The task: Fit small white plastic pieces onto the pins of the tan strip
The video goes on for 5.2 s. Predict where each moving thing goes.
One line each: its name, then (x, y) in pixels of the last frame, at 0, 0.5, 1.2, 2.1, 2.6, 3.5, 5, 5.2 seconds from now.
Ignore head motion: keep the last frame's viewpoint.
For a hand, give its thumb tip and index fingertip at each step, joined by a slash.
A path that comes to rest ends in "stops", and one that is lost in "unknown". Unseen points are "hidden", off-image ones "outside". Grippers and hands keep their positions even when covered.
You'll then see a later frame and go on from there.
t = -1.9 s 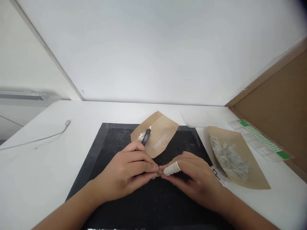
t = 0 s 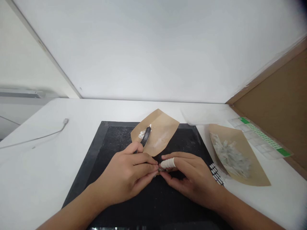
left hand: (154, 171)/(160, 171) (156, 172)/(163, 172) (157, 172)/(163, 174) (157, 173)/(159, 175) (159, 173)/(156, 177) (157, 172)/(158, 173) (168, 176)/(157, 171) (166, 171)/(156, 170)
right hand: (164, 171)/(166, 172) (164, 172)/(170, 174) (164, 175)/(166, 171) (167, 175)/(166, 174) (168, 173)/(172, 184) (164, 177)/(170, 179) (176, 161)/(170, 147) (177, 162)/(172, 148)

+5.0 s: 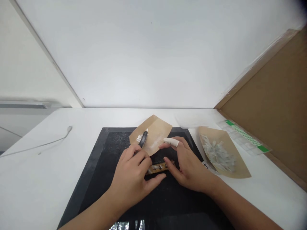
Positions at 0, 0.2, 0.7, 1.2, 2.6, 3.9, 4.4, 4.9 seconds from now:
left hand: (162, 172)/(152, 168) (160, 168)/(151, 167) (158, 165)/(152, 168) (158, 166)/(155, 168) (157, 168)/(160, 165) (138, 151)/(148, 146) (139, 154)/(131, 130) (140, 155)/(135, 133)
right hand: (168, 159)/(163, 146) (169, 159)/(164, 147) (169, 159)/(163, 147) (168, 162)/(163, 149) (168, 174)/(163, 158) unknown

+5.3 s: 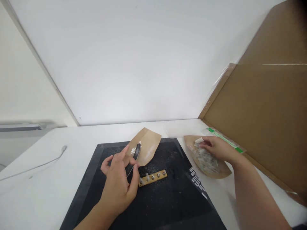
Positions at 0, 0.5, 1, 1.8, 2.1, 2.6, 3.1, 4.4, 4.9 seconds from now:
small translucent white plastic nail tip: (198, 145) (198, 144) (196, 139) (157, 180) (157, 183) (157, 166) (160, 156) (154, 157) (147, 150)
left hand: (133, 166)/(130, 147) (135, 166)/(138, 154) (136, 167)/(142, 164) (151, 181)/(158, 182) (154, 183)/(157, 185) (138, 164)/(143, 165) (131, 160)/(128, 159) (129, 158)/(131, 159) (136, 158)/(138, 151)
right hand: (200, 145)/(206, 148) (197, 144)/(206, 147) (195, 138)/(204, 143) (156, 185)/(158, 183) (156, 199)/(161, 189) (156, 167)/(160, 168) (159, 156)/(162, 156) (156, 156)/(160, 161) (149, 149)/(154, 153)

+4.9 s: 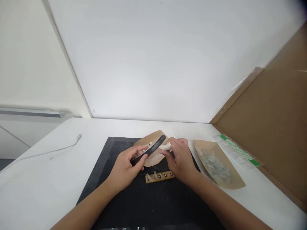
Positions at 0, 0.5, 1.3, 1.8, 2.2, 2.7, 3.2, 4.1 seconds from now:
small translucent white plastic nail tip: (159, 149) (157, 148) (154, 150) (153, 146) (150, 151) (147, 155) stops
left hand: (147, 156)/(148, 149) (149, 156)/(154, 152) (150, 157)/(155, 156) (148, 157)/(152, 156) (147, 157)/(151, 155) (145, 155)/(150, 156) stops
right hand: (161, 148)/(165, 153) (161, 147)/(162, 153) (159, 149)/(162, 157) (156, 147)/(158, 154) (155, 148)/(158, 157) (152, 149)/(156, 157) stops

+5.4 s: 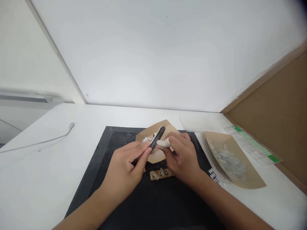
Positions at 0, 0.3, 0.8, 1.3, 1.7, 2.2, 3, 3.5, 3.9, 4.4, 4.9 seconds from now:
black nail file: (153, 144) (150, 143) (146, 147) (149, 152) (150, 149) (150, 148) (149, 149) (149, 150) (150, 149) (150, 149) (153, 151)
small translucent white plastic nail tip: (157, 145) (164, 142) (167, 141) (161, 141) (160, 142) (160, 143) (159, 142) (157, 146) (157, 143) (156, 146) (158, 146)
left hand: (150, 149)/(157, 145) (149, 149)/(157, 141) (149, 149)/(154, 138) (152, 153)/(162, 149) (149, 155)/(160, 146) (149, 153)/(159, 145) (150, 154)/(160, 147) stops
right hand: (161, 142)/(169, 154) (164, 143)/(166, 147) (167, 140)/(169, 145) (164, 141)/(165, 147) (163, 141)/(165, 149) (163, 142)/(166, 150) (161, 143)/(165, 151) (162, 142)/(167, 151) (162, 143)/(167, 153) stops

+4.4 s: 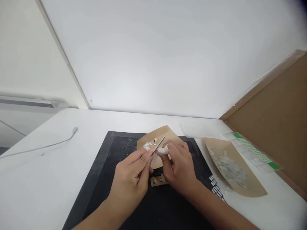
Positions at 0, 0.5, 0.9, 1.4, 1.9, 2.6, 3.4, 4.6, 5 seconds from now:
black nail file: (153, 153) (154, 156) (151, 150) (122, 142) (121, 155) stops
tan strip with metal pins: (163, 180) (163, 180) (163, 180) (163, 180) (163, 180) (163, 180) (169, 179) stops
small translucent white plastic nail tip: (157, 151) (159, 152) (161, 150) (171, 161) (170, 163) (167, 172) (166, 177) stops
left hand: (149, 161)/(160, 150) (152, 161)/(162, 150) (146, 155)/(153, 145) (122, 141)/(125, 139) (152, 159)/(157, 159) (164, 169)/(165, 170) (169, 175)/(167, 177) (161, 176)/(165, 181) (160, 184)/(160, 193)
right hand: (163, 149)/(168, 161) (164, 149)/(168, 160) (164, 149)/(170, 157) (174, 158)/(179, 166) (177, 161)/(177, 168) (181, 173)/(179, 182) (166, 187)/(177, 174) (176, 185)/(183, 178) (173, 184)/(182, 182)

